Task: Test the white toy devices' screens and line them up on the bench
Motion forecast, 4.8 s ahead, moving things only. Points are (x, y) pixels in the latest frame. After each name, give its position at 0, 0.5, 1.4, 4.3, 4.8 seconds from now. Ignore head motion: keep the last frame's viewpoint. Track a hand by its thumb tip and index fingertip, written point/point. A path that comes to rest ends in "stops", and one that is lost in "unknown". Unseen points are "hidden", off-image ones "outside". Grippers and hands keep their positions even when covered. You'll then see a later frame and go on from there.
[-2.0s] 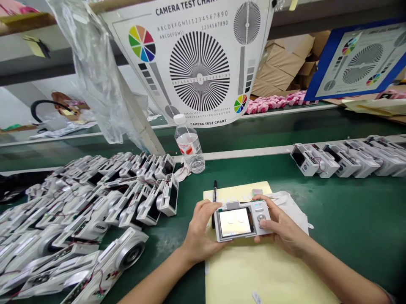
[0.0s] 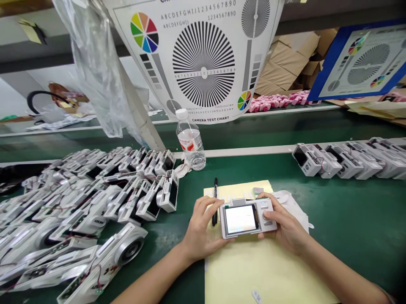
white toy camera with lit screen: (247, 218) (250, 222) (251, 225) hidden (261, 195)
left hand: (234, 235)/(225, 202) (237, 242)/(228, 207) (234, 245)/(227, 211) unknown
right hand: (261, 211)/(258, 197) (260, 207)/(259, 200) (261, 208)/(259, 200) (342, 160)/(325, 156) (276, 189)/(265, 180)

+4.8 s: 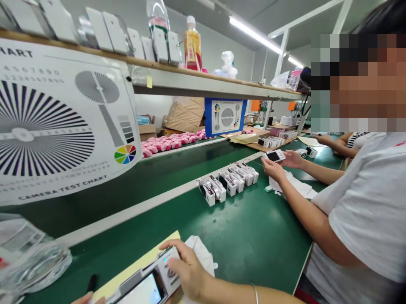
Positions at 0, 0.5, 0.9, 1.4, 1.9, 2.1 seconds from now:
white toy camera with lit screen: (147, 287) (145, 302) outside outside outside outside
right hand: (164, 265)/(160, 252) (165, 267)/(164, 253) (161, 277)/(159, 268) (166, 282)/(161, 267) (171, 281)/(164, 268) (169, 283)/(162, 268)

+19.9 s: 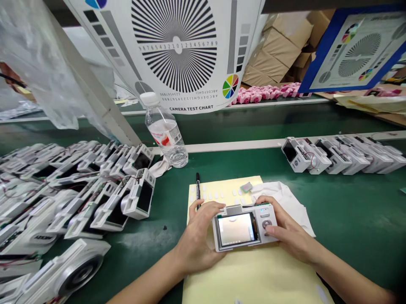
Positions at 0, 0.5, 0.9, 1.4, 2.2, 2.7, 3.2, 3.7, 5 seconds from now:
white toy camera with lit screen: (245, 227) (247, 230) stops
left hand: (227, 238)/(225, 212) (229, 242)/(227, 214) (228, 240)/(228, 214) (229, 242)/(227, 216) (228, 242)/(228, 216) (227, 243)/(227, 215) (226, 243)/(227, 214) (230, 245)/(231, 220) (229, 243)/(229, 217)

